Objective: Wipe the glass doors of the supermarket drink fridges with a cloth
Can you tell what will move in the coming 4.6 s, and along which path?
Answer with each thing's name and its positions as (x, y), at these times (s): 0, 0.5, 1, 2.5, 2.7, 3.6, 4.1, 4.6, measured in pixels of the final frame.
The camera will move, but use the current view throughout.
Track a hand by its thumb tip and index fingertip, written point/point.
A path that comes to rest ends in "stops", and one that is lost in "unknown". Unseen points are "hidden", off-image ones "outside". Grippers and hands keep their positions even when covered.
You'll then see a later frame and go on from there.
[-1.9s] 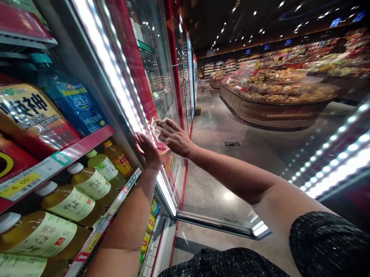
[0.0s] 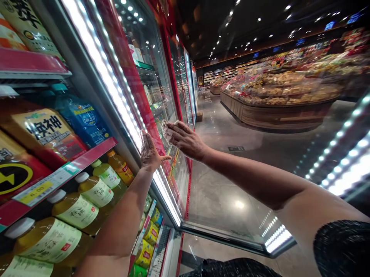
beige cleaning cloth: (167, 131) (183, 131) (195, 134) (265, 135) (311, 126) (355, 138) outside outside
left hand: (170, 155)/(150, 131) (170, 155)/(153, 132) (163, 143)/(154, 132) (177, 139)/(156, 121) (177, 138)/(157, 121) (175, 137)/(156, 122) stops
right hand: (172, 141)/(162, 136) (189, 140)/(175, 134) (201, 145)/(189, 138) (262, 147)/(256, 134) (287, 141)/(290, 123) (328, 151)/(329, 134) (357, 145)/(354, 125) outside

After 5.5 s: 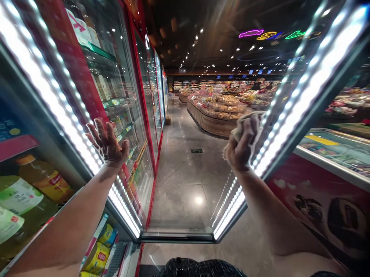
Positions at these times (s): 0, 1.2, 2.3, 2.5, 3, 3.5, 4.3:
beige cleaning cloth: (247, 129) (184, 131) (153, 121) (157, 112) (139, 110) (124, 122) (121, 120)
left hand: (129, 139)/(113, 125) (128, 140)/(115, 124) (128, 139)/(116, 125) (127, 140)/(115, 125) (124, 139)/(110, 124) (93, 125)/(93, 111) (73, 96)/(84, 85)
right hand: (233, 136)/(243, 119) (181, 142)/(177, 128) (153, 134)/(142, 120) (150, 126)/(143, 108) (136, 127)/(123, 110) (124, 137)/(111, 124) (119, 133)/(108, 120)

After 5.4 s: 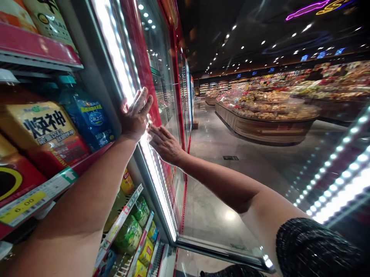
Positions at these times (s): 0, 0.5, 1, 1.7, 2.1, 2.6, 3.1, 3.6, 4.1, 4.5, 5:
beige cleaning cloth: (152, 132) (154, 123) (181, 125) (227, 118) (238, 131) (250, 133) (279, 135) (306, 136) (356, 134) outside outside
left hand: (148, 111)/(153, 98) (146, 112)/(153, 98) (162, 118)/(153, 94) (180, 124)/(154, 91) (178, 125)/(154, 92) (180, 125)/(149, 95) (179, 124)/(158, 112) (185, 130)/(169, 117) (182, 132)/(167, 118) (184, 133)/(167, 118) (182, 134)/(166, 123)
right hand: (153, 145)/(147, 142) (156, 135)/(148, 130) (183, 137)/(171, 124) (224, 137)/(215, 119) (238, 146)/(230, 128) (249, 148)/(241, 131) (269, 150)/(271, 132) (291, 150)/(303, 132) (336, 144)/(353, 125) outside outside

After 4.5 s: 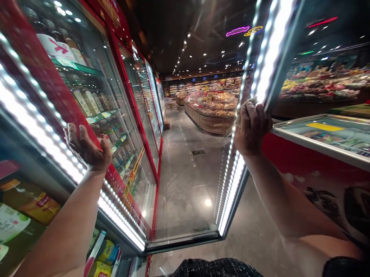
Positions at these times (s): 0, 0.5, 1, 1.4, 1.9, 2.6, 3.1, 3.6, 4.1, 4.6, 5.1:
beige cleaning cloth: (249, 113) (263, 105) (265, 121) (240, 127) (241, 115) (204, 128) (187, 126) (162, 124) (144, 130) (127, 124) (120, 127)
right hand: (240, 124)/(240, 110) (253, 118)/(252, 100) (251, 132)/(255, 115) (232, 138)/(237, 122) (230, 126)/(232, 109) (202, 141)/(198, 126) (187, 140)/(181, 125) (163, 138)/(154, 124) (149, 143)/(134, 130) (135, 139)/(118, 125) (128, 140)/(111, 129)

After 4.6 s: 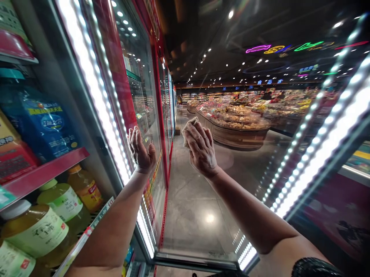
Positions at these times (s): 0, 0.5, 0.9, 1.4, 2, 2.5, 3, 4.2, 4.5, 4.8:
beige cleaning cloth: (190, 129) (182, 131) (177, 120) (171, 117) (143, 127) (124, 133) (119, 132) (143, 101) (150, 124) (166, 107)
left hand: (152, 145)/(140, 130) (153, 145)/(145, 131) (154, 145)/(145, 131) (154, 155)/(142, 142) (161, 173)/(145, 151) (161, 172)/(143, 155) (161, 172)/(144, 155) (161, 170)/(142, 147) (162, 166)/(144, 146) (158, 154)/(141, 137)
right hand: (192, 144)/(185, 129) (185, 144)/(175, 132) (176, 136)/(167, 121) (169, 133)/(159, 117) (146, 140)/(133, 129) (131, 142)/(115, 139) (121, 142)/(106, 135) (146, 119)/(129, 105) (154, 135)/(139, 124) (168, 123)/(154, 110)

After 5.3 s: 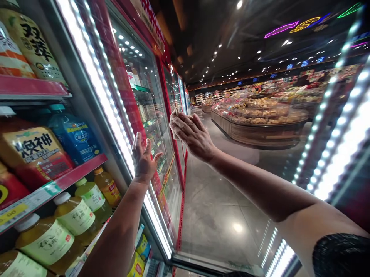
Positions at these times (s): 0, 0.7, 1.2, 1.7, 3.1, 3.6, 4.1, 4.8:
beige cleaning cloth: (175, 122) (195, 134) (215, 122) (242, 124) (321, 154) (360, 123) (352, 100) (283, 128)
left hand: (162, 151)/(153, 139) (165, 140)/(155, 129) (168, 138)/(157, 124) (174, 142)/(160, 124) (173, 142)/(158, 125) (173, 142)/(158, 125) (172, 142)/(159, 126) (171, 142)/(161, 127)
right hand: (179, 135)/(165, 126) (199, 146)/(187, 136) (218, 139)/(208, 126) (237, 142)/(232, 126) (307, 163)/(311, 149) (336, 138)/(345, 118) (327, 118)/(330, 96) (275, 141)/(275, 126)

